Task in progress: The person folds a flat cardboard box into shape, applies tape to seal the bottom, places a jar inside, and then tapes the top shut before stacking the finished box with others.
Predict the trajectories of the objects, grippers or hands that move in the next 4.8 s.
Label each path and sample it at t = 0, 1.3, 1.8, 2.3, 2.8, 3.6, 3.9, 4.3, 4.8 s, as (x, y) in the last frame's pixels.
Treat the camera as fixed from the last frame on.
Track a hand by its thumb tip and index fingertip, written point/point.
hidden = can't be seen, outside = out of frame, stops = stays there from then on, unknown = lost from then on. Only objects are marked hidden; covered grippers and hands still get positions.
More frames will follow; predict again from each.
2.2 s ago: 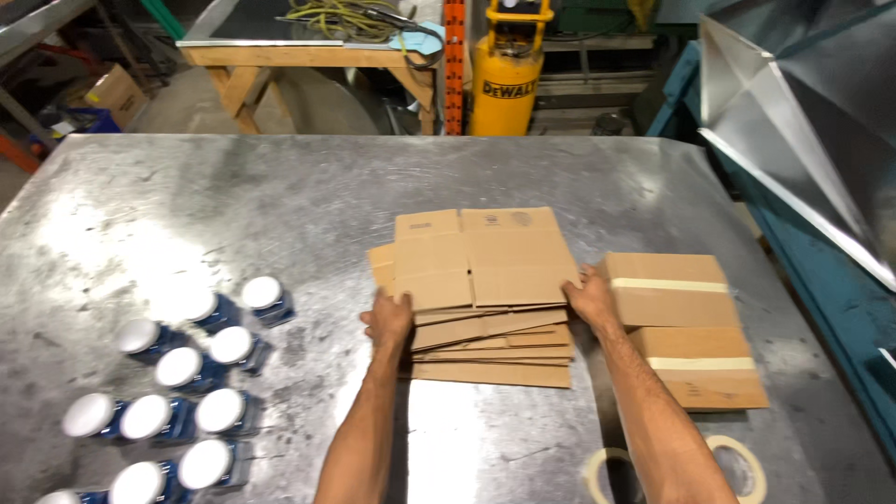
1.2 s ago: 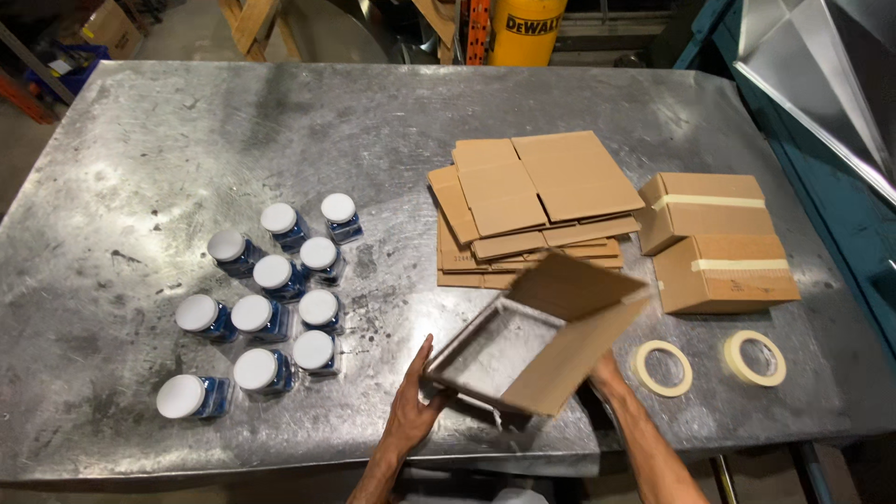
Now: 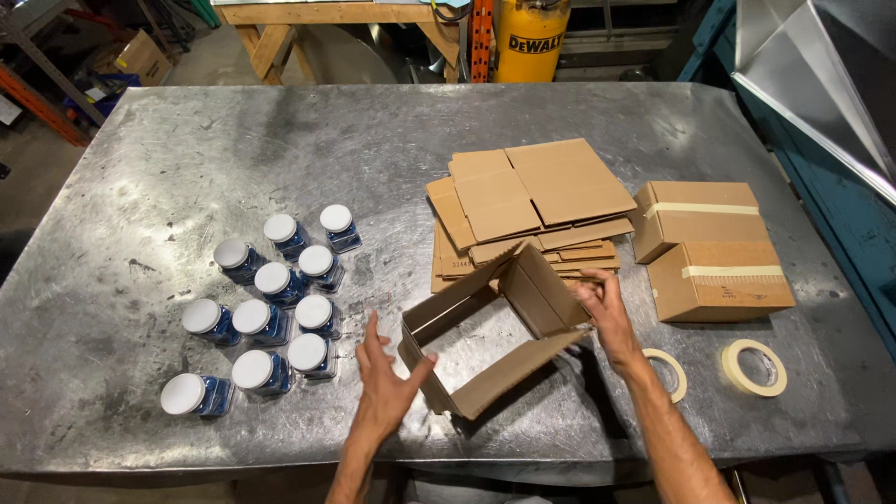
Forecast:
brown cardboard box with printed stamp: (494, 333) (480, 339) stops
roll of masking tape: (659, 377) (659, 377) (659, 377) (653, 374) (630, 257) (567, 268) (549, 268) (531, 268) (518, 273)
left hand: (435, 356)/(371, 313) (430, 336)/(387, 265) (422, 339)/(427, 322) (427, 341)/(429, 320) (426, 340)/(429, 320) (426, 339)/(430, 318) (425, 337)/(429, 316) (455, 284)/(449, 293) (485, 257)/(481, 261)
right hand: (583, 290)/(585, 271) (547, 413)/(533, 350) (536, 354)/(533, 327) (678, 403)/(665, 379) (614, 280)/(625, 268) (560, 274)/(562, 267) (552, 275)/(555, 273) (542, 276)/(546, 269) (526, 287)/(535, 274)

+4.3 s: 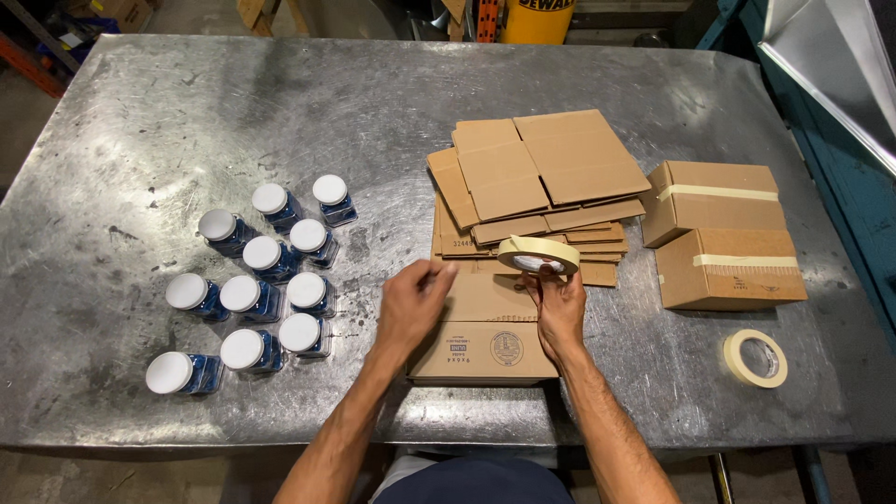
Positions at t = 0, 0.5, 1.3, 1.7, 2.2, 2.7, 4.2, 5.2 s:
roll of masking tape: (538, 256) (528, 262) (503, 286) (485, 312) (482, 313) (482, 312) (587, 332) (584, 329)
left hand: (457, 273)/(451, 281) (491, 246)/(486, 249) (390, 285)/(392, 287) (390, 321)/(396, 324) (404, 325)/(403, 330) (423, 323)/(404, 327) (425, 326)/(406, 326) (558, 335)/(554, 330)
right hand: (550, 266)/(555, 258) (532, 276)/(542, 263) (523, 296)/(520, 285) (514, 319)/(512, 308) (509, 318)/(509, 310) (500, 322)/(503, 309) (572, 340)/(571, 330) (565, 339)/(564, 323)

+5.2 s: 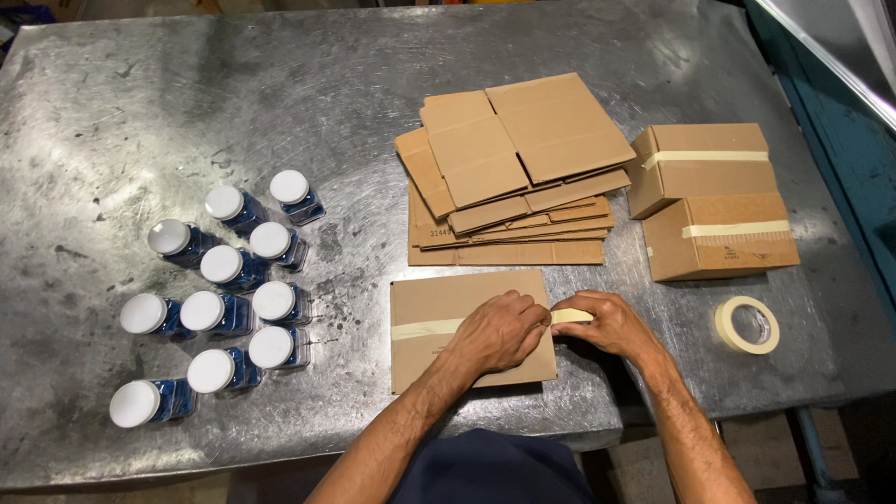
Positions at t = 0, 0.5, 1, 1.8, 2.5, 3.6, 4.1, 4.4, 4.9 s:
roll of masking tape: (573, 321) (585, 323) (596, 318) (637, 318) (681, 345) stops
left hand: (545, 329)/(541, 323) (538, 329)/(551, 327) (559, 315)/(555, 311) (562, 324)/(560, 264) (558, 323)/(560, 263) (380, 332)/(382, 319) (428, 336)/(382, 310) (380, 333)/(381, 313) (385, 349)/(380, 338)
right hand: (553, 330)/(552, 313) (568, 322)/(561, 306) (577, 311)/(571, 313) (628, 315)/(640, 278) (652, 362)/(660, 326) (546, 322)/(543, 320) (526, 323)/(535, 318) (546, 314)/(534, 311) (543, 314)/(536, 324)

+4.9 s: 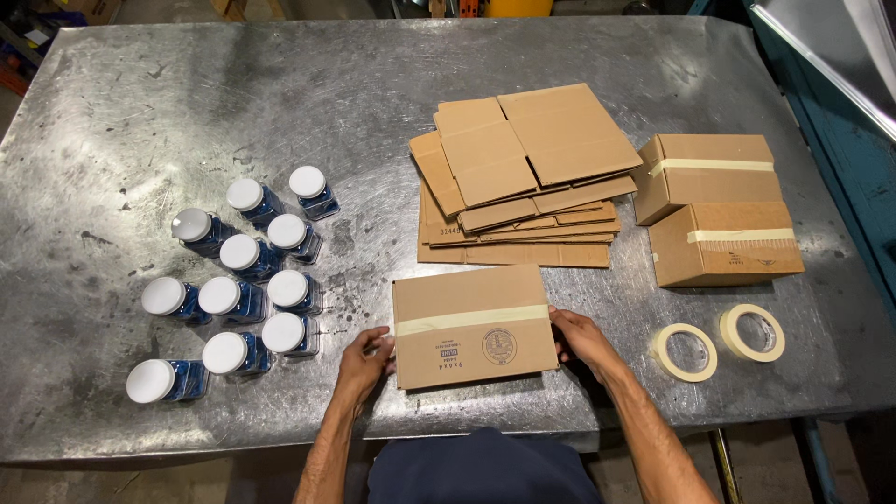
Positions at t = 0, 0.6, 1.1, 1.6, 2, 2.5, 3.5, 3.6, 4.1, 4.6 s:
brown cardboard box with printed stamp: (473, 326) (474, 323) (476, 343) (471, 349) (455, 339) (456, 329) (461, 345) (459, 346) (448, 351) (459, 346)
left hand: (393, 339)/(388, 330) (388, 354)/(376, 292) (374, 339)/(375, 316) (363, 349)/(356, 330) (357, 341)/(347, 323) (408, 369)/(383, 336) (418, 400)/(390, 337) (415, 402)/(388, 338) (390, 378)/(373, 341) (300, 353)/(279, 313)
right hand: (549, 310)/(542, 321) (564, 339)/(563, 292) (575, 328)/(579, 297) (568, 345)/(572, 297) (517, 333)/(520, 303) (523, 314)/(512, 272) (516, 287)/(506, 276) stops

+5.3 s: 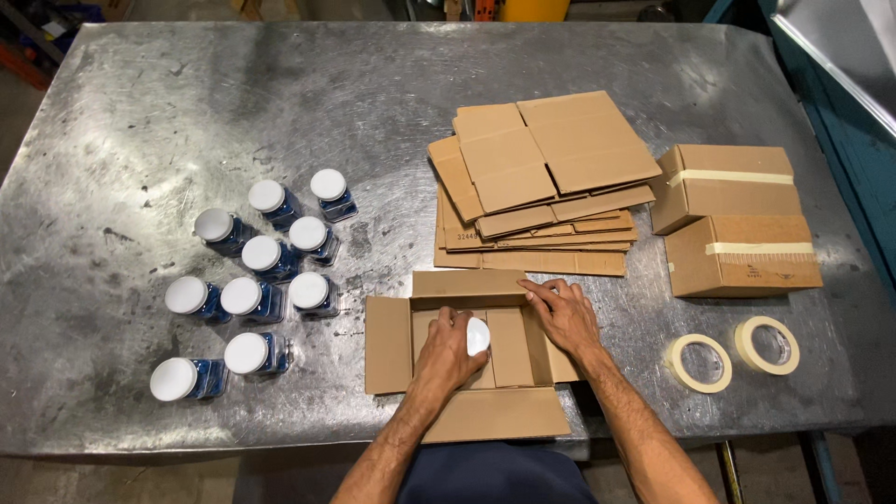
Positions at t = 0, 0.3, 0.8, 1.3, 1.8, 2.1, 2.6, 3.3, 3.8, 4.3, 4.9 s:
roll of masking tape: (699, 363) (699, 363) (699, 363) (699, 363) (699, 363) (699, 363) (699, 363) (696, 360) (610, 283) (513, 291) (507, 293)
left hand: (484, 356)/(470, 313) (488, 361)/(476, 319) (355, 327)/(353, 307) (403, 340)/(383, 305) (425, 335)/(399, 285) (404, 338)/(427, 327) (434, 332)/(414, 312) (434, 333)/(404, 315) (437, 327)/(411, 309) stops
right hand: (531, 296)/(521, 284) (531, 296)/(522, 285) (546, 298)/(562, 263) (554, 358)/(551, 335) (551, 418)/(541, 359) (537, 369)/(547, 351) (529, 360)/(533, 332) (694, 392)/(700, 377) (585, 306)/(599, 289) (530, 312)/(517, 297) (512, 311)/(521, 290)

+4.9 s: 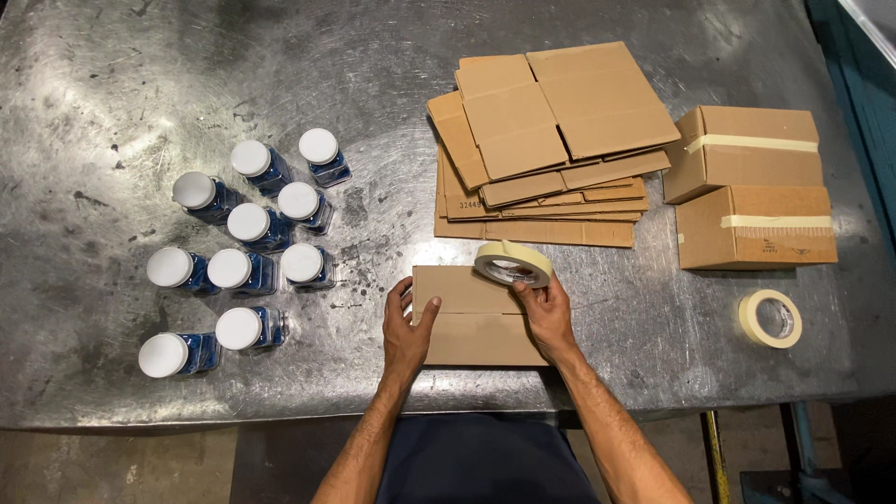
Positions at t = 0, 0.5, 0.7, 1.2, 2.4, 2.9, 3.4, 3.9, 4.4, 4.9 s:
roll of masking tape: (512, 265) (507, 265) (510, 275) (495, 284) (476, 313) (474, 317) (477, 312) (534, 307) (597, 316) (581, 313)
left hand: (438, 300)/(411, 282) (435, 299)/(411, 281) (434, 300)/(410, 282) (448, 284)/(446, 284) (398, 308)/(400, 307) (407, 313)/(410, 314) (409, 297)/(393, 296) (427, 304)/(407, 297) (428, 303)/(408, 295) (411, 303)/(406, 293)
right hand: (518, 284)/(528, 262) (501, 295)/(516, 275) (515, 291)/(522, 275) (510, 294)/(510, 279) (486, 326)/(495, 317) (495, 329)/(501, 314) (493, 323)/(500, 308) (533, 317)/(532, 303) (578, 318)/(575, 307) (563, 316)/(565, 310)

